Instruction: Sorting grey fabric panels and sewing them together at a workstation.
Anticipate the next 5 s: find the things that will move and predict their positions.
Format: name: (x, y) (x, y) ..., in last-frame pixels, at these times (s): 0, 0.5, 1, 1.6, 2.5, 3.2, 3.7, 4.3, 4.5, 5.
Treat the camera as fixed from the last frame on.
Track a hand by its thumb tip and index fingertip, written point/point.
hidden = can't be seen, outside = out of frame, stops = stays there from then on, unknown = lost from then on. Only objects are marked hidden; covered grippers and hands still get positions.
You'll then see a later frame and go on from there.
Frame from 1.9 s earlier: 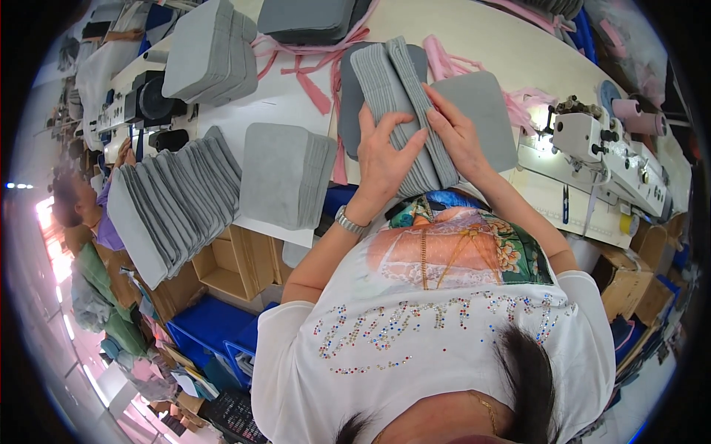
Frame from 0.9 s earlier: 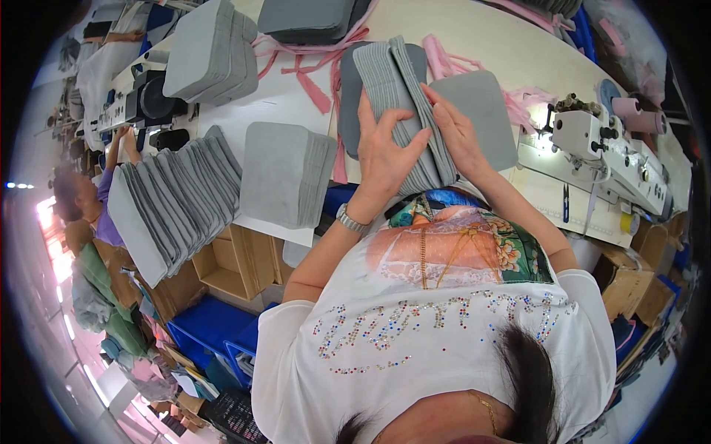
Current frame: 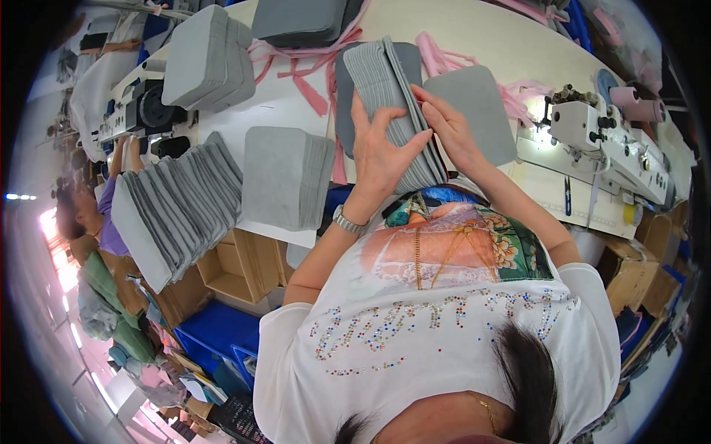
stack of light grey fabric panels: (392, 111) (379, 113) (369, 119) (377, 116) (380, 118) (387, 118) stops
navy panel with tan and red backing: (420, 113) (409, 111) (402, 120) (411, 116) (414, 117) (425, 120) (425, 129) (419, 130) stops
left hand: (425, 137)/(402, 116) (392, 139)/(385, 117) (382, 131)/(369, 117) (390, 126)/(378, 116) (384, 123)/(378, 112) (420, 141)/(401, 115) (397, 131)/(398, 115) (397, 127)/(390, 119) (397, 126)/(389, 119) (399, 129)/(397, 123)
right hand: (425, 107)/(414, 90) (424, 127)/(413, 107) (417, 117)/(407, 112) (401, 129)/(402, 104) (413, 119)/(410, 129) (407, 122)/(414, 133) (423, 126)/(425, 140) (414, 129)/(409, 140) stops

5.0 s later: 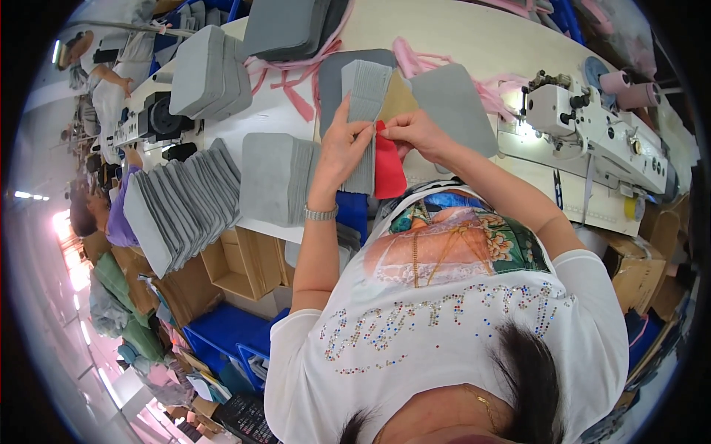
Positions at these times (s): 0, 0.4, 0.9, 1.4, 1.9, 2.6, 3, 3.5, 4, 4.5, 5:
stack of light grey fabric panels: (362, 122) (366, 122) (365, 117) (379, 123) (377, 124) (380, 124) (382, 124) (386, 123) (372, 115) (374, 119) (337, 123)
navy panel with tan and red backing: (392, 133) (395, 136) (395, 131) (407, 161) (416, 153) (415, 161) (422, 156) (426, 157) (405, 145) (404, 146) (455, 128)
left hand: (370, 129)/(370, 124) (372, 133)/(374, 126) (372, 128)/(373, 123) (392, 130)/(391, 132) (398, 128)/(396, 131) (402, 132)/(399, 136) (408, 137)/(405, 137) (409, 136)/(404, 143) (383, 136)/(378, 135) (384, 145)/(382, 109) (286, 132)/(275, 90)
right hand: (383, 130)/(382, 136) (381, 128)/(382, 138) (385, 124)/(388, 134) (406, 125)/(406, 131) (413, 120)/(413, 125) (416, 128)/(414, 129) (422, 130)/(418, 130) (419, 129)/(422, 134) (404, 136)/(411, 137) (399, 136)/(398, 126) (497, 146)/(491, 129)

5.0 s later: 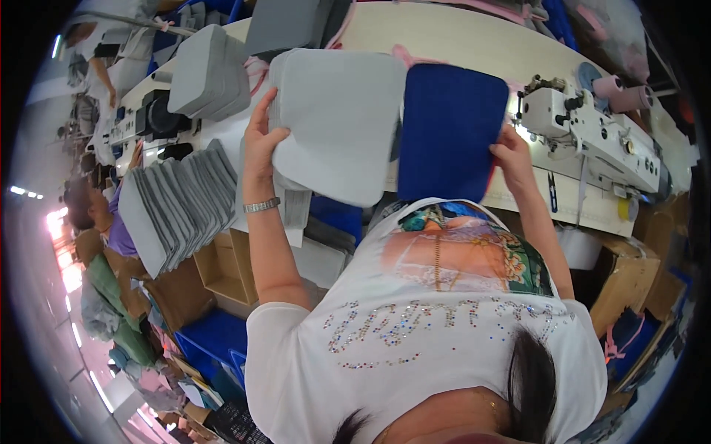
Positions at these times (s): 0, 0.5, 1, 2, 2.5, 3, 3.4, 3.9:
stack of light grey fabric panels: (336, 124) (300, 142) (208, 196) (263, 177) (255, 183) (303, 162) (339, 133) (369, 137)
navy panel with tan and red backing: (451, 131) (507, 189) (527, 191) hidden hidden hidden (527, 184) (527, 184)
left hand: (285, 132)/(275, 90) (261, 164)/(244, 130) (184, 229)/(153, 202) (270, 208)/(247, 197) (278, 204)/(252, 179) (261, 218)/(258, 188) (299, 162)/(293, 139) (333, 163)/(331, 154)
right hand: (492, 147)/(487, 131) (544, 194)/(536, 181) (528, 177)/(522, 163) (312, 134)/(317, 142) (283, 132)/(294, 134) (299, 100)/(288, 127) (370, 108)/(359, 86) (402, 90)/(390, 102)

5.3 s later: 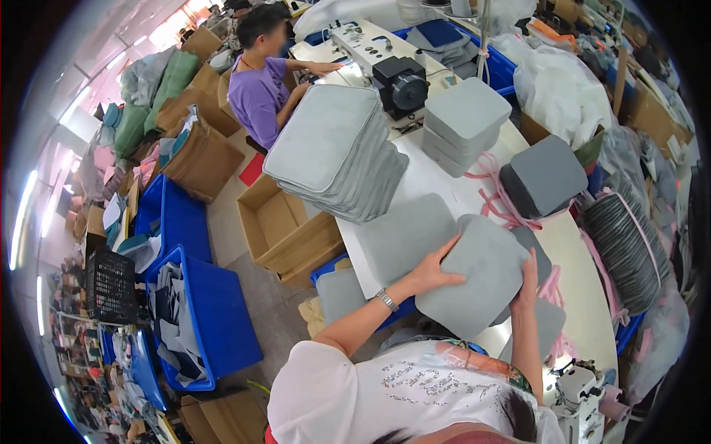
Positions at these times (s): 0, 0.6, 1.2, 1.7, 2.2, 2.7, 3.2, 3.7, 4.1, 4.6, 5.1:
stack of light grey fabric panels: (475, 275) (450, 262) (422, 246) (410, 245) (411, 242) (405, 236) (427, 211) (509, 262) (499, 302) (498, 296) (494, 279)
left hand: (462, 281)/(458, 234) (436, 268)/(443, 224) (408, 245)/(419, 209) (401, 233)/(408, 204) (402, 222)/(407, 202) (399, 218)/(402, 206) (446, 188)/(451, 165) (543, 236)/(551, 205) (493, 297)/(497, 273) (493, 280)/(493, 259) (490, 254)/(489, 239)
right hand: (527, 258)/(530, 247) (502, 258)/(509, 233) (472, 253)/(482, 229) (456, 237)/(467, 232) (454, 243)/(468, 224) (535, 294)/(536, 287) (529, 350)/(529, 346) (536, 287)/(518, 274) (565, 297)/(547, 284) (552, 289)/(548, 279) (539, 268)/(544, 263)

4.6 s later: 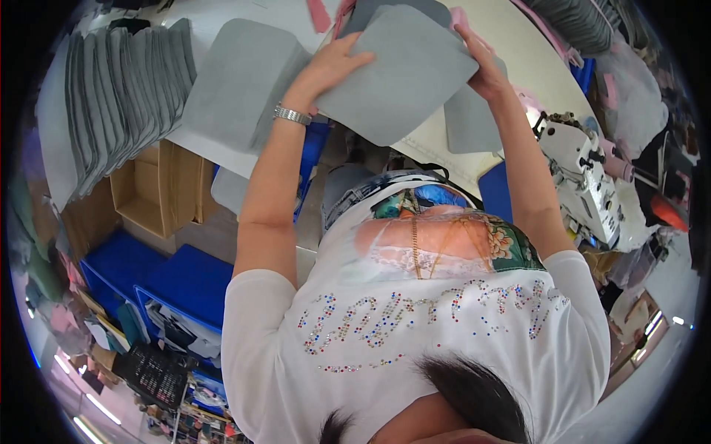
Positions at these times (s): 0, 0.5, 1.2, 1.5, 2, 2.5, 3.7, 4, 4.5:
stack of light grey fabric panels: (398, 73) (379, 56) (372, 55) (382, 60) (402, 50) (412, 52) stops
left hand: (375, 58)/(361, 36) (351, 32)/(342, 19) (355, 105)/(338, 97) (368, 102)/(353, 91) (385, 90)/(358, 80) (270, 66)/(259, 58) (311, 140)/(321, 141) (283, 129)/(287, 122) (326, 129)/(338, 125)
right hand: (469, 37)/(455, 28) (434, 18)/(438, 12) (423, 26)/(431, 7) (440, 24)/(438, 8) (460, 27)/(457, 15) stops

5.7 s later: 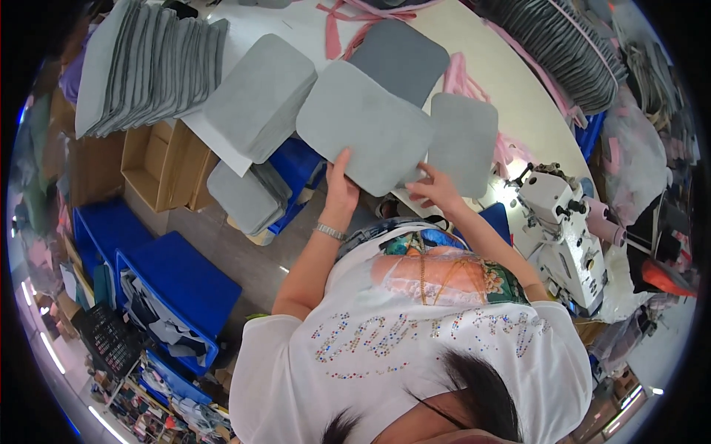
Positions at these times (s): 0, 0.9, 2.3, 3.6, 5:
stack of light grey fabric panels: (364, 127) (367, 115) (314, 61) (265, 74) (242, 91)
left hand: (346, 152)/(343, 142) (336, 135)/(307, 95) (230, 78)/(251, 67) (251, 114)/(236, 107) (224, 135)/(215, 130)
right hand: (409, 185)/(414, 169) (437, 111)/(400, 121) (359, 29)/(345, 16) (306, 24)/(307, 36) (486, 190)/(486, 185)

